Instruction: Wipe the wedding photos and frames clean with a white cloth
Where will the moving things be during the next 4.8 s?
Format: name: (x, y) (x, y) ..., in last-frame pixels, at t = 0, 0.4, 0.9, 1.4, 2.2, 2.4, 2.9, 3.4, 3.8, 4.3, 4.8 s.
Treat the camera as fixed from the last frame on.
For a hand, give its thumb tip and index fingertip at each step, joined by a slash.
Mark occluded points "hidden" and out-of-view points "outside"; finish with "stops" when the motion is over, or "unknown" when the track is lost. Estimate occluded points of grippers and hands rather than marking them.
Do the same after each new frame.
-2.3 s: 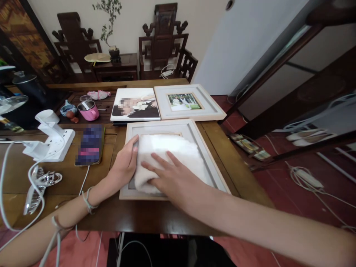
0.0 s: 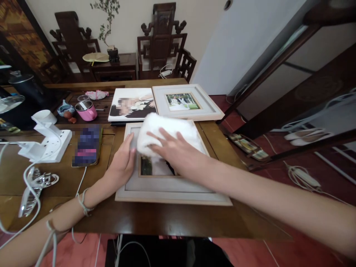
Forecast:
fluffy white cloth: (169, 138) (158, 156) (229, 157) (213, 166) (235, 159) (220, 188) (223, 189) stops
white-framed wedding photo with golden backdrop: (165, 158) (165, 158) (165, 158) (166, 157) (150, 128) (146, 121) (181, 99) (191, 86) (185, 93) (183, 94) (181, 95)
left hand: (135, 149)/(135, 134) (130, 147)/(132, 131) (134, 153)/(139, 141) (132, 151)/(126, 132) unknown
right hand: (173, 159)/(145, 149) (150, 182)/(134, 174) (235, 178)/(198, 178) (236, 198)/(189, 186) (267, 187)/(227, 176) (252, 202)/(243, 213) (221, 103)/(215, 108) (220, 90)/(222, 94) (212, 96)/(214, 99) (214, 97)/(216, 92) (192, 144)/(185, 137)

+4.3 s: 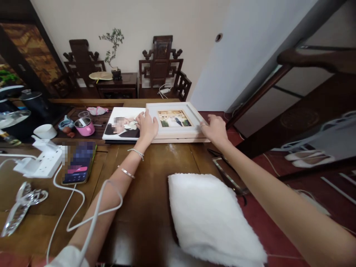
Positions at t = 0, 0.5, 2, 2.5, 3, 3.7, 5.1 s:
fluffy white cloth: (210, 215) (210, 215) (196, 191) (209, 178) (222, 164) (189, 192) (186, 156)
unframed close-up wedding portrait: (125, 123) (125, 123) (108, 123) (115, 153) (130, 214) (149, 202) (151, 183)
left hand: (154, 118)/(148, 110) (150, 130)/(146, 122) (87, 122)/(83, 125) unknown
right hand: (202, 123)/(205, 117) (173, 172)/(168, 164) (209, 220)/(186, 214) unknown

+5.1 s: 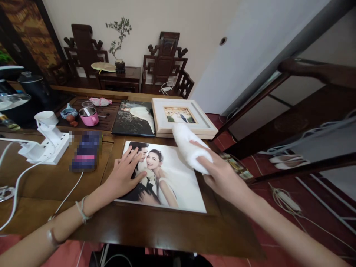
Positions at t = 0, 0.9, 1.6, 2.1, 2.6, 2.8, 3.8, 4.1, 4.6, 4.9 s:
fluffy white cloth: (192, 149) (183, 191) (174, 179) (168, 152) (177, 211) (173, 185) (181, 152) (193, 193) (191, 150) (200, 178)
left hand: (145, 172)/(144, 154) (139, 163)/(141, 150) stops
right hand: (210, 170)/(191, 166) (177, 207)/(165, 206) (177, 200)/(155, 199) (174, 168)/(153, 164) (174, 233)/(155, 229) (179, 207)/(156, 203) (193, 169)/(170, 164) (206, 219)/(180, 216) (203, 166)/(179, 161) (219, 205)/(191, 200)

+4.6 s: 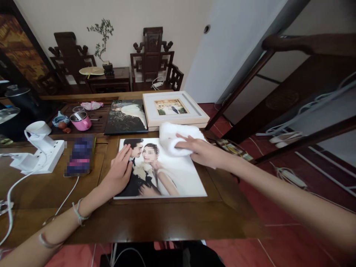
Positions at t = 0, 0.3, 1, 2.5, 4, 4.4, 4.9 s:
fluffy white cloth: (182, 141) (193, 167) (179, 140) (166, 163) (170, 193) (163, 152) (171, 192)
right hand: (196, 155)/(172, 153) (215, 191)/(187, 189) (196, 149)/(175, 150) (179, 183)/(155, 182) (159, 218)/(152, 215) (165, 171)/(147, 166) (156, 218)/(152, 215)

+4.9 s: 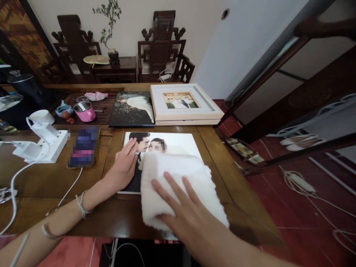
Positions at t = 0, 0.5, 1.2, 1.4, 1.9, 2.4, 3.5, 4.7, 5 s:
fluffy white cloth: (179, 191) (170, 144) (174, 182) (169, 158) (176, 182) (172, 151) (166, 143) (176, 185) (163, 141)
left hand: (136, 156)/(141, 143) (137, 157)/(141, 143) (136, 156)/(141, 144) (136, 156)/(140, 144) (136, 157)/(140, 144) (136, 157)/(141, 144) (136, 157)/(141, 143) (137, 154)/(142, 144) (138, 157)/(145, 150)
right hand: (162, 216)/(158, 213) (170, 161)/(152, 155) (157, 210)/(155, 208) (168, 179)/(148, 174) (161, 205)/(152, 200) (176, 172)/(154, 166) (170, 162)/(149, 156) (183, 206)/(164, 211) (165, 156)/(144, 146)

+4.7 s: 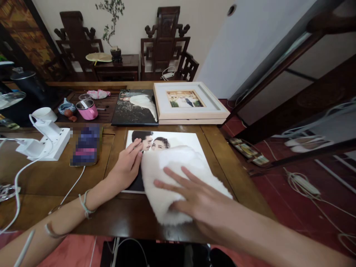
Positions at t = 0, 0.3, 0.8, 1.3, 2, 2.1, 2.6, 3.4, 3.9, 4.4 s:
fluffy white cloth: (181, 185) (167, 140) (184, 136) (203, 202) (211, 185) (217, 209) (191, 134) (182, 141) (192, 203) (171, 134)
right hand: (189, 207)/(168, 211) (170, 155)/(148, 145) (193, 150)/(172, 146) (223, 238)/(189, 229) (227, 213)/(199, 212) (233, 237)/(206, 240) (208, 153)/(184, 148) (196, 158)/(173, 157) (211, 237)/(177, 233) (169, 155)/(155, 149)

